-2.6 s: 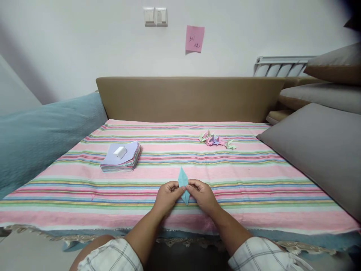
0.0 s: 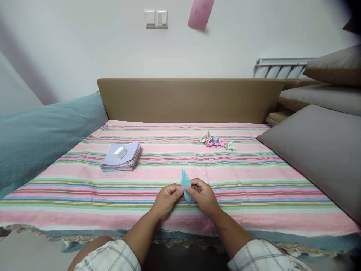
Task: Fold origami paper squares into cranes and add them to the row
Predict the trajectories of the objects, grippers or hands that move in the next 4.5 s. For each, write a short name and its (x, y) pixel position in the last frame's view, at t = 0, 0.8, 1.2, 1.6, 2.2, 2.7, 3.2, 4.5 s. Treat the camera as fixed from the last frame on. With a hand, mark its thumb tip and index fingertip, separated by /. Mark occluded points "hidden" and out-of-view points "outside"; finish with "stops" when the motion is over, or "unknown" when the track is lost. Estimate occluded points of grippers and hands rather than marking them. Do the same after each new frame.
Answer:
left hand: (184, 189)/(187, 193) (185, 191)/(180, 191) (185, 191)/(182, 191) (183, 189)/(182, 190) (183, 189)/(183, 189) (182, 188)/(182, 186) (183, 188)/(181, 188) (181, 187)/(177, 182)

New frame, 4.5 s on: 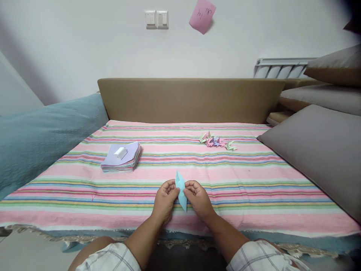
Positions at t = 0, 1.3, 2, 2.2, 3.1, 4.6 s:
light blue origami paper: (181, 190) (182, 195) (186, 199) (186, 201) (186, 204) (181, 196)
left hand: (181, 187)/(178, 182) (183, 188)/(183, 191) (190, 196)/(186, 195) (190, 197)/(186, 197) (191, 198)/(183, 200) (181, 191)/(182, 195)
right hand: (183, 189)/(185, 186) (182, 188)/(183, 188) (185, 186)/(184, 190) (186, 186)/(184, 190) (185, 185)/(191, 196) (184, 192)/(181, 192)

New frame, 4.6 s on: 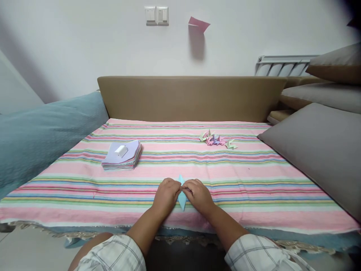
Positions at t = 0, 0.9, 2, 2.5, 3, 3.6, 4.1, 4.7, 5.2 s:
left hand: (181, 188)/(182, 192) (179, 205)/(183, 190) (177, 206)/(183, 192) (177, 205)/(183, 192) (177, 206)/(183, 192) (177, 206)/(183, 192) (177, 206)/(183, 192) (177, 206)/(182, 191) (180, 206)/(184, 199)
right hand: (184, 189)/(182, 189) (186, 202)/(182, 193) (186, 198)/(184, 193) (186, 191)/(180, 185) (184, 186)/(180, 178) (184, 186)/(179, 180) (184, 186)/(180, 175) (190, 190)/(182, 191) (193, 199)/(182, 198)

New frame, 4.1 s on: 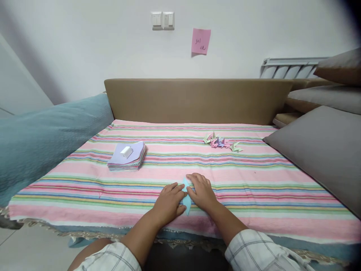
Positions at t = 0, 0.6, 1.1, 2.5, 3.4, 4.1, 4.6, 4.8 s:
left hand: (182, 209)/(188, 194) (182, 208)/(187, 193) (185, 208)/(189, 201) (187, 199)/(188, 195) (184, 190)/(182, 196) (184, 189)/(181, 192) (183, 190)/(184, 186) (184, 190)/(184, 186)
right hand: (189, 188)/(185, 177) (195, 193)/(187, 193) (198, 202)/(188, 201) (190, 194)/(190, 196) (189, 189)/(189, 192) (188, 189)/(190, 191) (189, 188)/(189, 187) (189, 188)/(189, 187)

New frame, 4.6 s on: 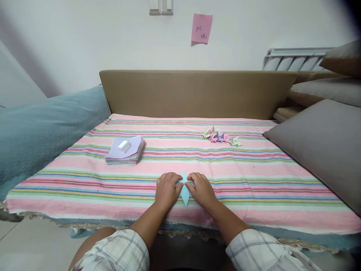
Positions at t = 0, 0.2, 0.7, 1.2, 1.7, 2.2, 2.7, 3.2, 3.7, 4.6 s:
right hand: (187, 182)/(188, 181) (187, 182)/(187, 181) (186, 183)/(186, 179) (187, 182)/(185, 181) (190, 183)/(186, 181) (192, 186)/(185, 181) (192, 185)/(185, 181) (188, 184)/(186, 177) (188, 182)/(188, 171) (188, 181)/(192, 178)

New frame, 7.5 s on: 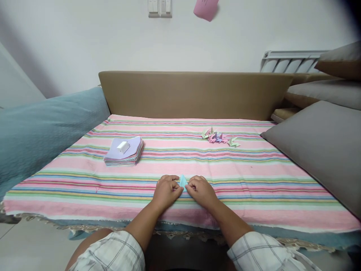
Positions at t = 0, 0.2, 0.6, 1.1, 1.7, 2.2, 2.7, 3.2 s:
left hand: (181, 188)/(179, 194) (181, 189)/(179, 193) (181, 189)/(179, 193) (181, 194)/(181, 191) (179, 196)/(182, 195) (180, 195)/(183, 196) (180, 194)/(183, 190) (181, 191)/(182, 189)
right hand: (188, 185)/(190, 192) (188, 185)/(190, 191) (188, 186)/(190, 190) (187, 187)/(180, 183) (187, 189)/(180, 185) (186, 189)/(180, 186) (187, 189)/(180, 185) (187, 189)/(185, 182)

